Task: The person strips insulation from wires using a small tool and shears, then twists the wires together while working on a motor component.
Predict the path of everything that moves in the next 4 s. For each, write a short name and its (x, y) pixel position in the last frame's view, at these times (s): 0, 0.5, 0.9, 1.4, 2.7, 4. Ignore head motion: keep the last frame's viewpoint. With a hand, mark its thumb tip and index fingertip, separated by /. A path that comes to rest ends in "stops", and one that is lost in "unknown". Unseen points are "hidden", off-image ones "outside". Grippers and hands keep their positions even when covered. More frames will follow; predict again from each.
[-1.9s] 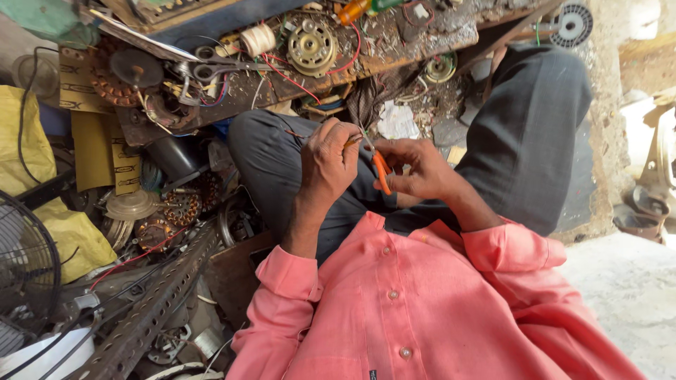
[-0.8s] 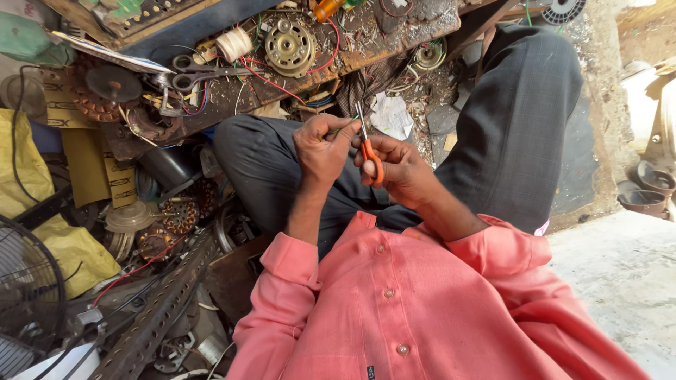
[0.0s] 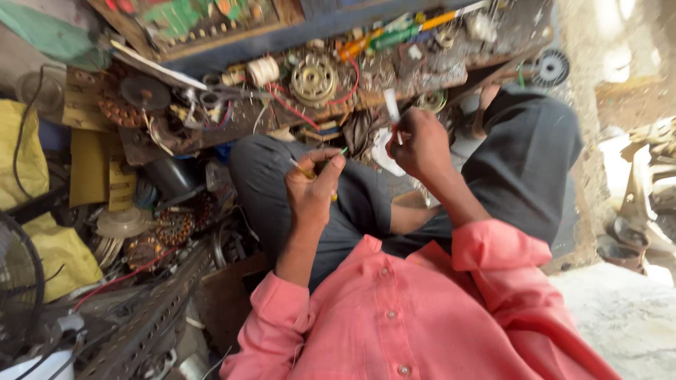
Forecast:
orange-handled scissors: (396, 120) (389, 74) (401, 86) stops
thin green wire: (341, 152) (321, 150) (360, 181) (342, 165) (355, 174) (380, 165)
small yellow screwdriver: (313, 177) (306, 179) (332, 187) (303, 172) (326, 178) (362, 178)
left hand: (339, 161)/(337, 156) (320, 155)/(324, 157) (346, 164)/(348, 164) (296, 145)/(301, 147) (340, 153)/(344, 145) (381, 172)/(377, 169)
right hand: (395, 138)/(404, 126) (389, 88)/(397, 86) (365, 190)/(364, 190) (373, 184)/(371, 188) (372, 180)/(368, 189) (388, 169)/(391, 167)

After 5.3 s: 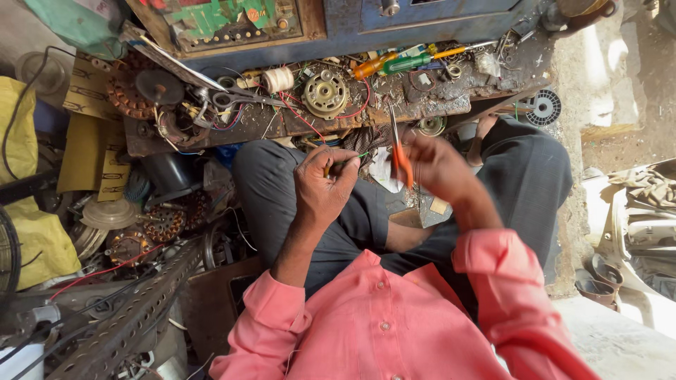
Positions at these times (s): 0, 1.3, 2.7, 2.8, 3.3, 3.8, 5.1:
orange-handled scissors: (398, 151) (389, 166) (376, 181) (377, 180) (380, 187) (378, 183) (395, 144)
thin green wire: (360, 155) (358, 153) (345, 166) (345, 166) (364, 159) (365, 161) (385, 168)
small yellow screwdriver: (330, 171) (327, 169) (333, 171) (335, 171) (329, 172) (335, 175) (347, 197)
left hand: (355, 158)/(353, 155) (353, 157)/(352, 156) (357, 163)/(355, 162) (357, 162)/(355, 160) (355, 159)/(359, 161) (359, 163)/(363, 171) (376, 171)/(378, 163)
right hand: (400, 171)/(396, 146) (387, 189)/(392, 155) (380, 196)/(375, 170) (380, 198)/(374, 171) (380, 213)/(375, 171) (379, 206)/(376, 172) (393, 168)/(397, 139)

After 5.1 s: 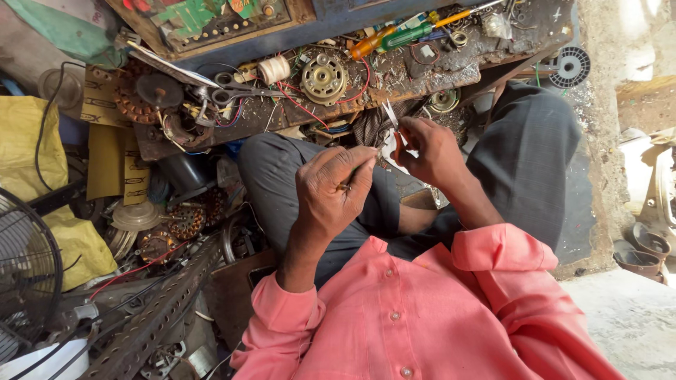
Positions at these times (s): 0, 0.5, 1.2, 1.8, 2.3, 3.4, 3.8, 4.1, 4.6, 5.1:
orange-handled scissors: (398, 128) (405, 76) (399, 76) (425, 75) stops
thin green wire: (378, 154) (367, 153) (374, 141) (377, 158) (384, 161) (395, 150) (376, 138) (388, 140) (398, 145) (390, 156)
small yellow screwdriver: (342, 187) (335, 176) (343, 183) (349, 189) (339, 197) (354, 194) (340, 188) (343, 177) (349, 185) (348, 182)
left hand: (370, 158)/(370, 150) (361, 152)/(357, 150) (371, 144)/(367, 141) (376, 159)/(370, 155) (362, 176)/(361, 169) (381, 180)/(380, 182) (363, 169)/(365, 172) (370, 164)/(372, 168) (379, 179)/(381, 180) (376, 168)/(364, 152)
right hand: (397, 153)/(399, 122) (414, 84)/(416, 80) (408, 86)/(411, 87) (378, 171)/(378, 153) (409, 150)/(413, 145) (392, 151)/(386, 148) (450, 88)/(447, 86) (382, 168)/(377, 156) (413, 130)/(416, 126) (407, 127)/(402, 125)

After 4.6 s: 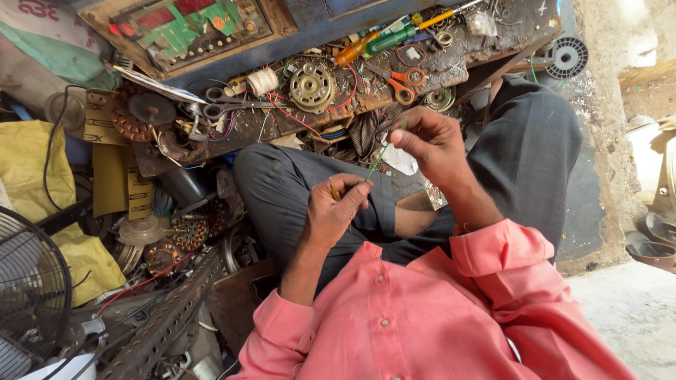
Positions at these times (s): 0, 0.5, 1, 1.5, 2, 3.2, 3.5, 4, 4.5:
orange-handled scissors: (399, 82) (399, 82) (399, 82) (399, 82) (399, 82) (418, 72) (386, 156) (381, 174) (380, 184)
thin green wire: (382, 152) (373, 164) (367, 155) (370, 159) (378, 142) (355, 155) (348, 159) (360, 165) hidden
small yellow screwdriver: (336, 194) (332, 192) (332, 184) (337, 167) (342, 150) (334, 159) (317, 183) (330, 190) (343, 182)
left hand: (365, 187)/(368, 188) (359, 177)/(346, 161) (362, 164)/(359, 160) (366, 167)/(361, 164) (372, 155)/(367, 151) (353, 159)/(351, 153) (342, 164)/(343, 154) (355, 169)/(355, 157) (356, 168)/(357, 157)
right hand: (395, 137)/(398, 133) (388, 134)/(384, 132) (392, 136)/(381, 137) (377, 162)/(379, 156) (386, 141)/(391, 140) (414, 91)/(417, 70) (393, 177)/(383, 144) (398, 206)/(375, 166) (401, 219)/(372, 178)

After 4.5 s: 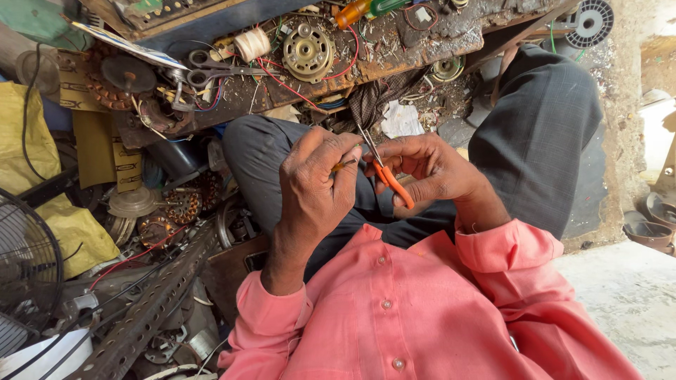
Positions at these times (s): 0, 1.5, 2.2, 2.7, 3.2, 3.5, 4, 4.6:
orange-handled scissors: (381, 168) (381, 165) (382, 174) (373, 175) (373, 171) (393, 158) (380, 168) (379, 170)
thin green wire: hidden (358, 147) (301, 125) (309, 129) (310, 129) (343, 145) (346, 144) (335, 140)
small yellow screwdriver: (340, 166) (332, 165) (335, 191) (344, 181) (343, 180) (319, 173) stops
left hand: (356, 149)/(357, 138) (350, 149)/(352, 137) (349, 152)/(349, 142) (354, 145)/(352, 139) (355, 147)/(353, 140) (347, 147)/(345, 133) (344, 148)/(348, 134) (338, 145)/(334, 129)
right hand: (402, 205)/(372, 159) (392, 194)/(372, 156) (396, 213)/(372, 160) (381, 212)/(359, 163) (381, 205)/(361, 161) (394, 195)/(378, 145) (390, 210)/(366, 159) (391, 212)/(366, 163)

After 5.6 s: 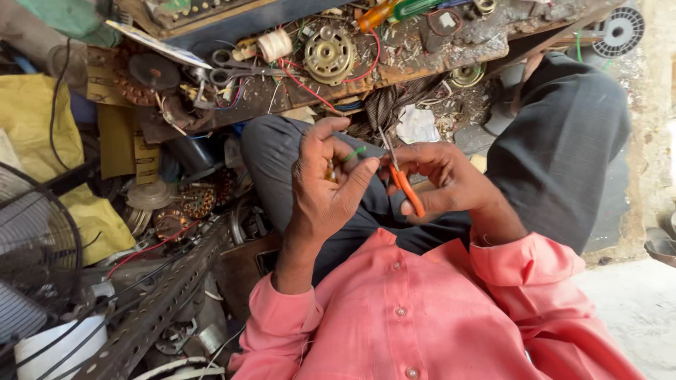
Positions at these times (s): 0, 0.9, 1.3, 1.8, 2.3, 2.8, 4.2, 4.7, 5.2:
orange-handled scissors: (398, 173) (394, 174) (393, 175) (387, 180) (404, 172) (415, 180) (434, 186) (435, 191) (443, 190)
thin green wire: (354, 154) (369, 148) (342, 132) (341, 135) hidden hidden hidden (387, 169) (378, 171)
small yellow screwdriver: (331, 172) (342, 178) (343, 176) (345, 175) (374, 172) (382, 175) hidden (359, 180) (358, 184)
left hand: (366, 159)/(346, 127) (369, 152)/(369, 136) (368, 154)/(368, 146) (366, 153)/(365, 147) (389, 155)/(387, 150) (403, 167)/(401, 163) (393, 167)/(394, 159) (394, 176)/(384, 152) (392, 171)/(391, 164)
right hand: (408, 212)/(385, 162) (403, 215)/(382, 165) (402, 219)/(381, 167) (396, 216)/(380, 164) (400, 198)/(396, 153) (410, 206)/(404, 166) (424, 205)/(429, 159) (426, 216)/(427, 168) (433, 216)/(435, 167)

